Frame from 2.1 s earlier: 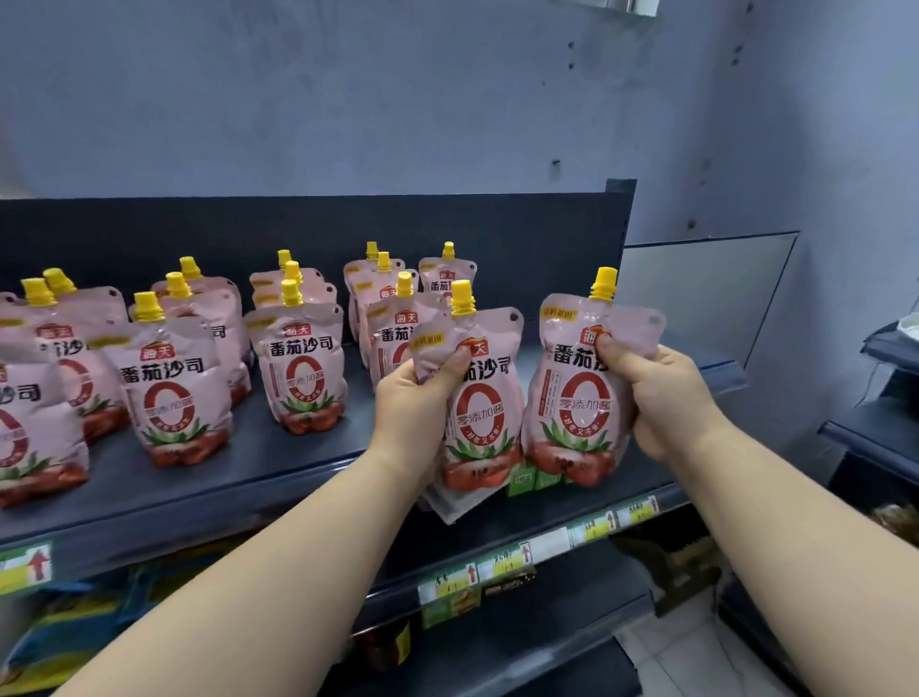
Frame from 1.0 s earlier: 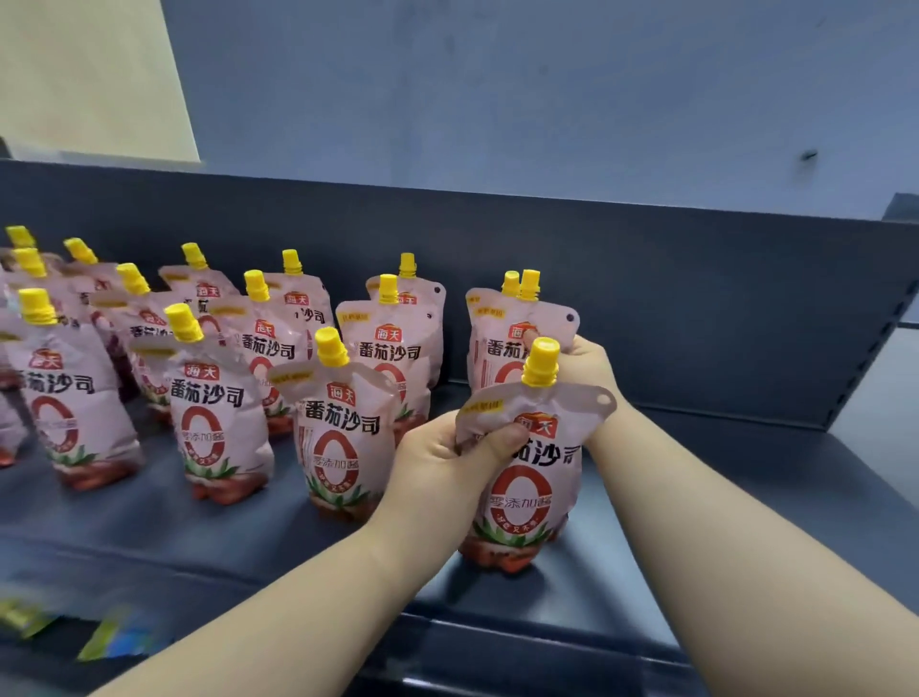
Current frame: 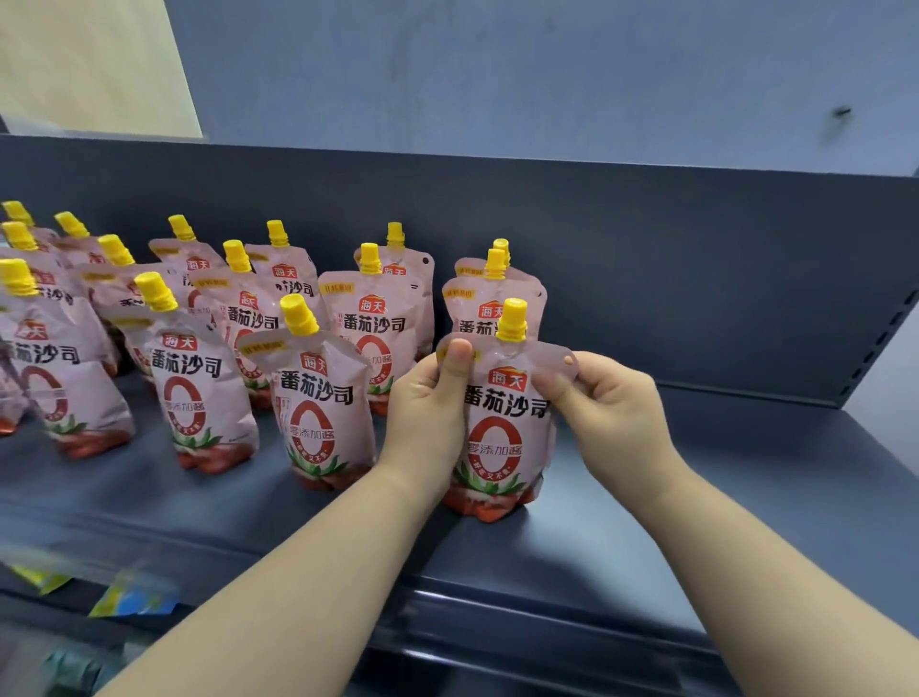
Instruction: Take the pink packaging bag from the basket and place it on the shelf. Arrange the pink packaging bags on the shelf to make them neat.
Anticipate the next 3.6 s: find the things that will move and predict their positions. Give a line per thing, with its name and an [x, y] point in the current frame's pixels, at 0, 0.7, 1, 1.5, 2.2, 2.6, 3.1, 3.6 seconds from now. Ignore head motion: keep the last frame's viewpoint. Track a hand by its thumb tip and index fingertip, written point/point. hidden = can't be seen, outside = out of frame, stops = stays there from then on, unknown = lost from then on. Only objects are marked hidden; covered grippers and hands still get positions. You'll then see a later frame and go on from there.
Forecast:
left hand: [475, 337]/[501, 355] [453, 349]/[486, 368] [457, 344]/[493, 360] [449, 386]/[462, 375] outside unknown
right hand: [531, 371]/[526, 368] [534, 391]/[511, 390] [541, 396]/[514, 395] [557, 405]/[540, 364] outside outside outside outside

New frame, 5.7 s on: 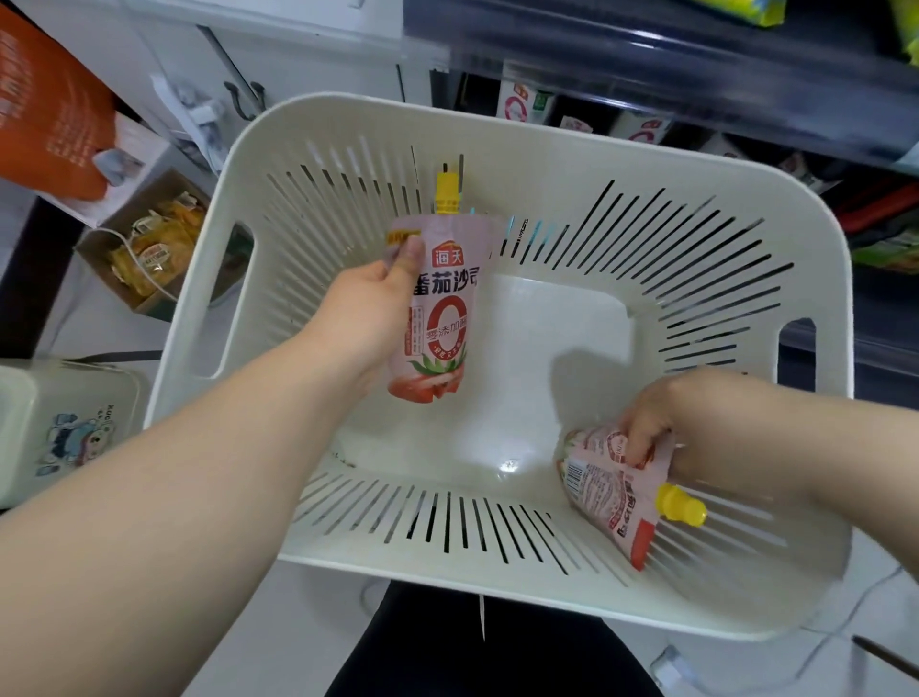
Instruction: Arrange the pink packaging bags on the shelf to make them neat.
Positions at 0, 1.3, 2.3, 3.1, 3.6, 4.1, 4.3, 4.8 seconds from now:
pink ketchup pouch with yellow cap: [439, 305] [410, 346] [448, 295] [440, 201] hidden hidden hidden hidden
pink ketchup pouch with yellow cap: [617, 486] [554, 366] [516, 314] [639, 235] hidden hidden hidden hidden
left hand: [419, 232]/[439, 264] [454, 364]/[431, 309] [442, 273]/[453, 256] [416, 112]/[410, 106] unknown
right hand: [662, 528]/[616, 513] [496, 355]/[512, 310] [515, 304]/[525, 326] [653, 153]/[662, 163] unknown

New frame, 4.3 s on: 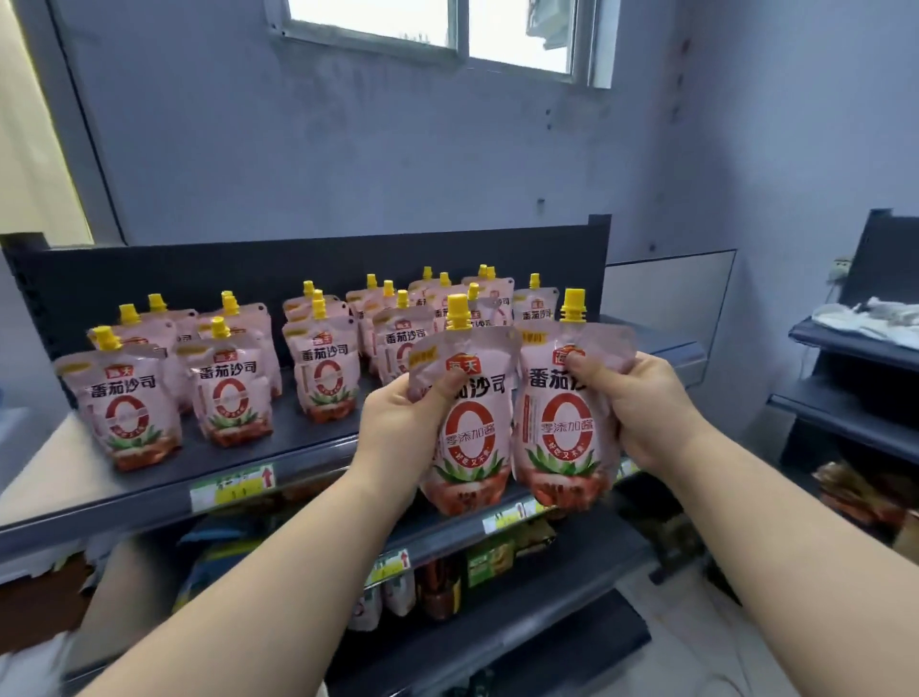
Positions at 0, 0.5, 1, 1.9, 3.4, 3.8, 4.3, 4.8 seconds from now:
pink ketchup pouch with yellow cap: [467, 420] [632, 411] [617, 351] [608, 303] [584, 313] [583, 313] [567, 295] [550, 305]
pink ketchup pouch with yellow cap: [569, 414] [729, 407] [686, 349] [637, 273] [574, 264] stops
left hand: [464, 370]/[470, 373] [626, 368]/[633, 368] [615, 319]/[620, 320] [602, 286]/[605, 291] [576, 293]/[571, 287] [570, 284]/[558, 283] [559, 269]/[548, 267] [534, 279]/[526, 277]
right hand: [565, 355]/[560, 358] [713, 361]/[704, 362] [680, 318]/[673, 320] [635, 256]/[633, 256] [578, 248]/[566, 260] [589, 293]/[590, 292] [572, 274]/[576, 275] [556, 286]/[558, 287]

